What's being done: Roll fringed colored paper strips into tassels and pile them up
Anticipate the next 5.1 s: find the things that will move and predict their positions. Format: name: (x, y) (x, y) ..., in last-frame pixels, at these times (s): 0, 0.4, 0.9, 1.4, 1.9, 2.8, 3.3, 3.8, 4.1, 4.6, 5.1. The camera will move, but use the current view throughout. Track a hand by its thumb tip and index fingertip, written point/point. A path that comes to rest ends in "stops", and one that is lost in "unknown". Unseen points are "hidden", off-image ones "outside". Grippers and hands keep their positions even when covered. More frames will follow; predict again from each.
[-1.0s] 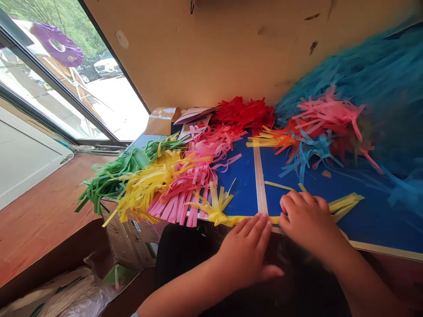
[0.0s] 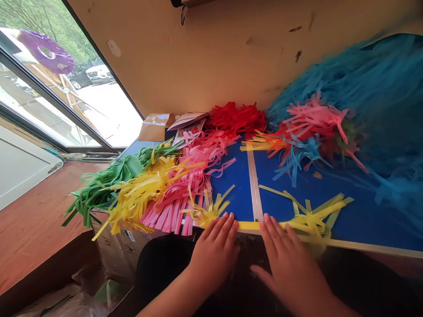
yellow fringed paper tassel: (251, 226) (258, 228) (260, 230) (259, 229) (257, 230) (253, 229) (256, 228) (253, 229) (252, 228) (266, 227) (258, 228)
left hand: (237, 241)/(239, 223) (241, 230)/(240, 223) (251, 234)/(254, 231) (251, 231)/(249, 232) (235, 227)/(232, 227) (230, 226)/(229, 226) (229, 223)/(228, 227) (230, 220)/(229, 223) (230, 221)/(228, 222) (271, 262)/(268, 228) (240, 249)/(248, 228)
right hand: (250, 258)/(258, 223) (276, 233)/(271, 221) (269, 232)/(262, 228) (269, 228)/(265, 233) (283, 227)/(285, 235) (277, 223)/(279, 232) (281, 225)/(285, 232) (277, 222)/(279, 232) (276, 220)/(278, 228) (277, 218)/(277, 224) (275, 215)/(275, 221)

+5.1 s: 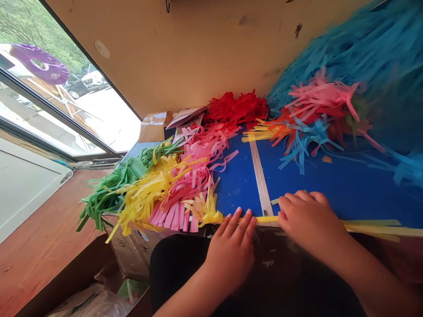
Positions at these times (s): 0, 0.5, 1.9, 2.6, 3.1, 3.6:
yellow fringed paper tassel: (267, 220) (268, 220) (258, 225) (258, 224) (308, 305) hidden
left hand: (250, 242)/(257, 220) (255, 240)/(257, 220) (230, 228)/(233, 221) (238, 222)/(237, 222) (293, 299)/(304, 290) unknown
right hand: (283, 205)/(284, 211) (240, 281)/(240, 224) (290, 238)/(280, 225) (283, 228)/(278, 228) outside unknown

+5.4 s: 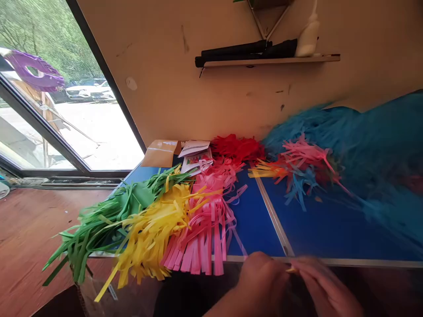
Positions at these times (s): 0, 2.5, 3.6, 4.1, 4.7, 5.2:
yellow fringed paper tassel: (290, 270) hidden (267, 235) (282, 277) (281, 280) (274, 287)

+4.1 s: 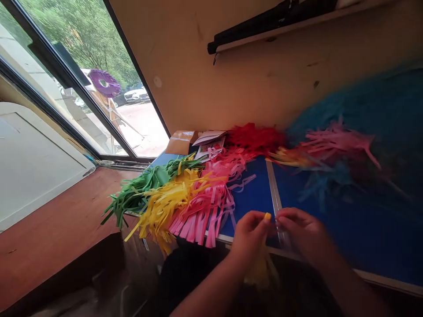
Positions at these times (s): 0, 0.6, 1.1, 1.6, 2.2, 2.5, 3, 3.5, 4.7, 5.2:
yellow fringed paper tassel: (262, 262) (263, 266) (256, 271) (259, 263) (259, 267) (261, 264) (260, 264) (260, 267) (266, 266) (264, 268)
left hand: (274, 217)/(269, 220) (274, 224)/(274, 227) (276, 229)/(277, 233) (280, 227)/(278, 234) (278, 228)/(278, 235) (277, 224)/(276, 230) (278, 226)/(275, 232) (283, 234)/(281, 233) (280, 236)/(281, 243) (280, 237)/(280, 241)
right hand: (278, 217)/(277, 218) (276, 222)/(276, 222) (274, 226)/(274, 229) (279, 222)/(280, 224) (276, 225)/(277, 227) (282, 219)/(279, 219) (279, 219)/(279, 225) (283, 223)/(282, 232) (291, 223)/(291, 229) (286, 228)/(283, 227)

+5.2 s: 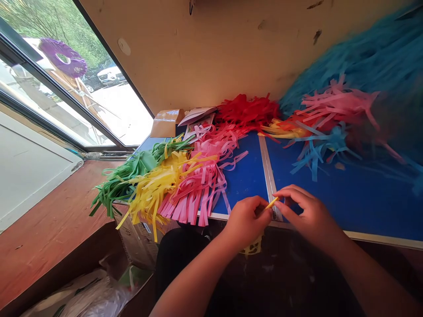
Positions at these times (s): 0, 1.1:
right hand: (276, 201)/(273, 199) (274, 200)/(276, 209)

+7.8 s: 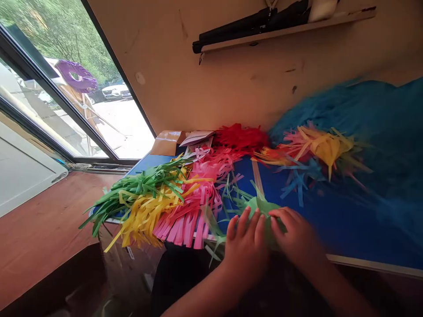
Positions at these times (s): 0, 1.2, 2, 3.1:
green fringed paper sheet: (259, 214) (275, 225) (264, 224) (266, 235)
left hand: (266, 236)/(265, 218) (253, 230)/(260, 226) (166, 205)/(153, 193) (266, 265)/(264, 243)
right hand: (274, 217)/(269, 218) (297, 245)/(291, 225) (282, 245)/(268, 240) (285, 257)/(270, 251)

